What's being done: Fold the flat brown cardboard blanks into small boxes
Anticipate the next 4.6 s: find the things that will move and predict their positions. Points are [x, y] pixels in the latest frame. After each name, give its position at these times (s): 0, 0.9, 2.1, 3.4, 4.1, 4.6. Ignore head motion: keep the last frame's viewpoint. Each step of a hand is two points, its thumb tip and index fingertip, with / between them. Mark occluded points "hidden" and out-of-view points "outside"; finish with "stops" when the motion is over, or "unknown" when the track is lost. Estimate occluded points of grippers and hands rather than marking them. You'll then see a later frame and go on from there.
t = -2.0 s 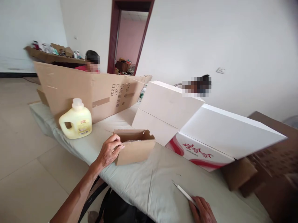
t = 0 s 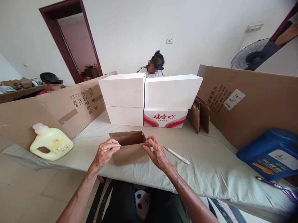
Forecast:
small brown cardboard box: [129, 148] [130, 149] [128, 149] [130, 151] [136, 162] [134, 156]
left hand: [119, 147]/[121, 150] [120, 145]/[123, 147] [119, 148]/[121, 145] [112, 140]/[110, 143] [107, 157]/[111, 146] [120, 171]/[115, 144]
right hand: [145, 145]/[145, 147] [144, 142]/[146, 144] [144, 144]/[145, 143] [159, 151]/[147, 137] [149, 151]/[150, 138] [167, 153]/[167, 149]

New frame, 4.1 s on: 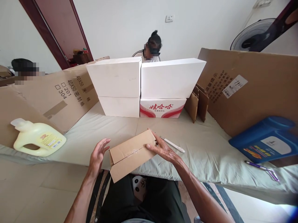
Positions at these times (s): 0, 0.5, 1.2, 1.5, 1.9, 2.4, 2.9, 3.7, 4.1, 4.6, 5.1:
small brown cardboard box: [132, 155] [130, 149] [131, 150] [131, 149] [134, 149] [133, 151] [133, 151] [125, 149] [123, 149] [123, 150] [124, 148]
white utility knife: [173, 144] [173, 144] [175, 145] [177, 139] [130, 149] [103, 154] [90, 155] [153, 133] [171, 132] [169, 148] hidden
left hand: [102, 153]/[106, 139] [117, 164]/[110, 138] [117, 167]/[109, 144] [117, 166]/[110, 143] [118, 168]/[113, 143] [119, 169]/[114, 144] [119, 169]/[115, 144] [112, 165]/[107, 143] [112, 165]/[109, 142] [109, 160]/[110, 142] [112, 161]/[112, 136]
right hand: [146, 144]/[147, 130] [165, 144]/[164, 140] [180, 149]/[178, 150] [180, 142]/[180, 147] [154, 147]/[154, 152] [144, 148]/[146, 152] [139, 146]/[141, 149] [161, 130]/[167, 134] [178, 133]/[178, 136] [170, 147]/[169, 146] [139, 153]/[138, 138]

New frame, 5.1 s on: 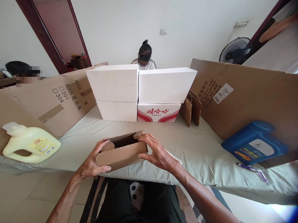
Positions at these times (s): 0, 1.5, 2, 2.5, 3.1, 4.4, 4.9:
small brown cardboard box: [122, 152] [123, 153] [122, 154] [121, 153] [118, 155] [125, 139] [133, 139]
right hand: [137, 157]/[136, 142] [134, 163]/[136, 151] [134, 160]/[135, 149] [132, 159]/[137, 150] [138, 159]/[144, 147] [146, 136]/[145, 135] [149, 145]/[146, 142]

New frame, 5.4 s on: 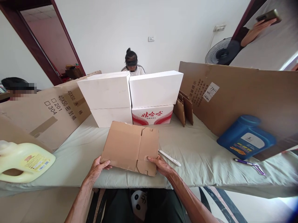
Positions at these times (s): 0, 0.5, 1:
small brown cardboard box: [131, 148] [128, 164] [130, 164]
left hand: [111, 159]/[109, 158] [111, 145]/[113, 139] [111, 143]/[110, 145]
right hand: [149, 158]/[144, 156] [147, 167]/[143, 166] [147, 167]/[143, 166]

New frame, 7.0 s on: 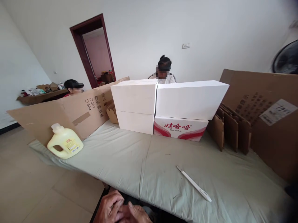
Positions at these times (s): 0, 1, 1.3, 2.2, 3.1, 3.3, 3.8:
left hand: [122, 198]/[123, 208] [119, 173]/[124, 174] [115, 166]/[118, 168] [112, 181]/[113, 184] [69, 190]/[69, 192] [68, 202]/[68, 200] unknown
right hand: [125, 200]/[116, 211] [131, 147]/[115, 151] [119, 164]/[113, 171] [110, 179]/[110, 193] [133, 171]/[130, 173] [135, 173]/[133, 178] [134, 176]/[133, 178]

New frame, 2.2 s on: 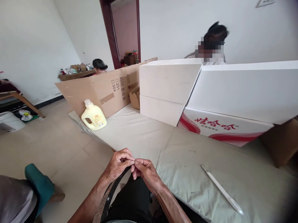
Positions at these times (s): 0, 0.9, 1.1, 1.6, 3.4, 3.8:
left hand: [134, 161]/[134, 163] [97, 156]/[97, 156] [96, 164]/[96, 162] unknown
right hand: [134, 159]/[132, 170] [152, 157]/[148, 158] [153, 159]/[150, 162] [151, 161]/[149, 163] unknown

